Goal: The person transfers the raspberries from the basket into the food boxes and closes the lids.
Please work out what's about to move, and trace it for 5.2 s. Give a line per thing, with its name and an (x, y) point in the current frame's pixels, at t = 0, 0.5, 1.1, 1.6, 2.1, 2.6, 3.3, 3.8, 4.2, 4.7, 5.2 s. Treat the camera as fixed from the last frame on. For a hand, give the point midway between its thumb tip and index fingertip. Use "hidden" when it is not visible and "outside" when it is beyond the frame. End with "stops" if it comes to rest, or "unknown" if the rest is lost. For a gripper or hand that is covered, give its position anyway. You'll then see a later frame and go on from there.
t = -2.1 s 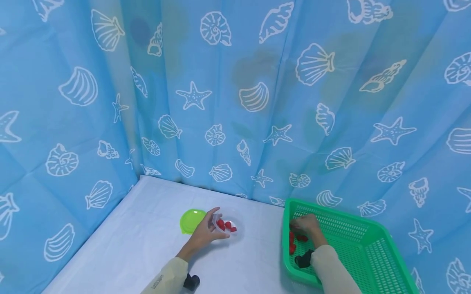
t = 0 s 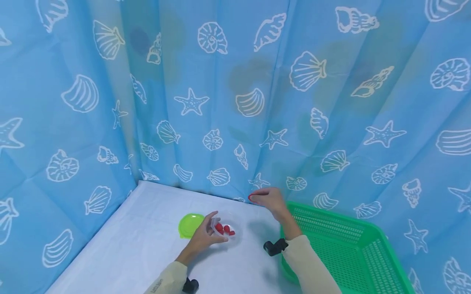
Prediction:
red raspberry: (250, 197) (231, 211) (225, 219) (225, 223) hidden hidden hidden hidden hidden hidden hidden
red raspberry: (303, 241) (303, 241) (303, 241) (303, 241) (303, 241) (303, 241) (303, 241) (302, 240) (302, 241) (304, 229) (299, 211)
right hand: (253, 194) (235, 206) (228, 216) (227, 220) (236, 203) (285, 190) (307, 228) (304, 235) (303, 234) (304, 223) (298, 209)

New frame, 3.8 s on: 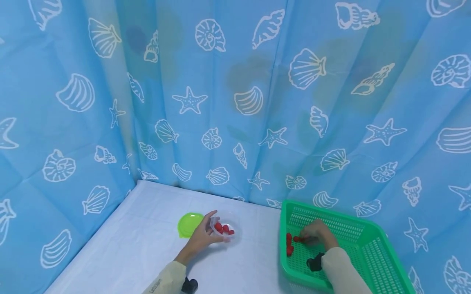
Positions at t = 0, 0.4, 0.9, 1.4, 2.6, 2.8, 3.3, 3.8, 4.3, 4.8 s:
red raspberry: (302, 239) (302, 240) (304, 228) (299, 210) (263, 194) (258, 192) (233, 208) (229, 217) (230, 221) (228, 223)
right hand: (304, 234) (303, 233) (304, 222) (298, 208) (264, 192) (259, 191) (235, 205) (230, 215) (230, 217) (229, 221)

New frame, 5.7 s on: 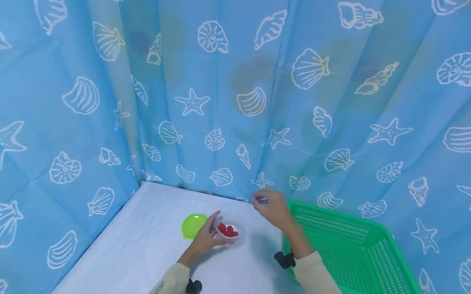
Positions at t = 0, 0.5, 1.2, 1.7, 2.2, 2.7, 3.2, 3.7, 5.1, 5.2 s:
red raspberry: (300, 240) (300, 240) (300, 240) (299, 240) (299, 241) (303, 251) (302, 250) (303, 244) (287, 193) (279, 191)
right hand: (255, 197) (299, 195) (308, 229) (301, 234) (300, 235) (304, 236) (304, 244) (305, 238) (287, 191) (280, 189)

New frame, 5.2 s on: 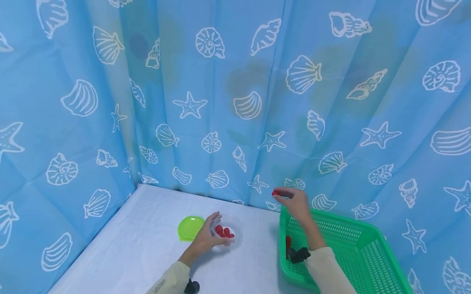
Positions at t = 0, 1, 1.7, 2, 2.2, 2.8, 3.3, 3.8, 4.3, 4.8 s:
red raspberry: (274, 193) (232, 209) (227, 223) (227, 225) (226, 226) (226, 231) hidden hidden hidden hidden
right hand: (276, 190) (234, 206) (230, 219) (228, 221) (228, 222) (235, 207) (275, 186) (294, 209) (294, 229) (290, 231)

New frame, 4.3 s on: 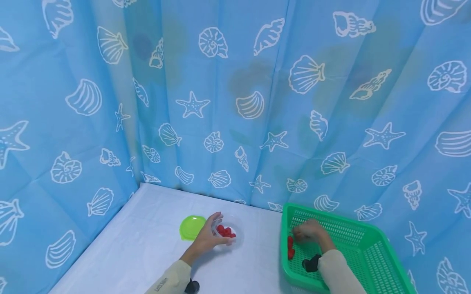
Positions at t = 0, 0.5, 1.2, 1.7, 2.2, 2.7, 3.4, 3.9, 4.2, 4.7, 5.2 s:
red raspberry: (290, 239) (291, 239) (293, 231) (293, 208) (268, 187) (238, 198) (229, 215) (229, 218) (229, 219) (228, 220) (225, 224)
right hand: (296, 230) (291, 232) (294, 230) (293, 203) (271, 185) (241, 195) (232, 211) (231, 215) (230, 217) (229, 217) (235, 201)

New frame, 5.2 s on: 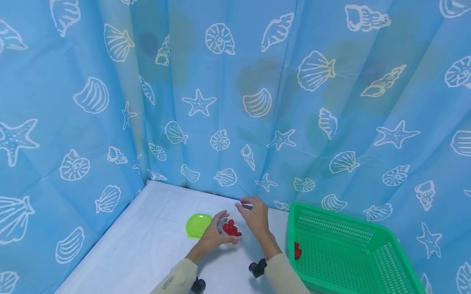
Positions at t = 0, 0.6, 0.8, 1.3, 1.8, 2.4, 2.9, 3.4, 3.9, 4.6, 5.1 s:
red raspberry: (297, 246) (297, 246) (297, 246) (297, 246) (297, 246) (298, 246) (302, 233) (304, 213) (290, 192) (256, 189) (244, 205)
right hand: (241, 200) (291, 184) (301, 197) (303, 234) (298, 239) (298, 237) (301, 227) (304, 209) (289, 191) (257, 187) (245, 201)

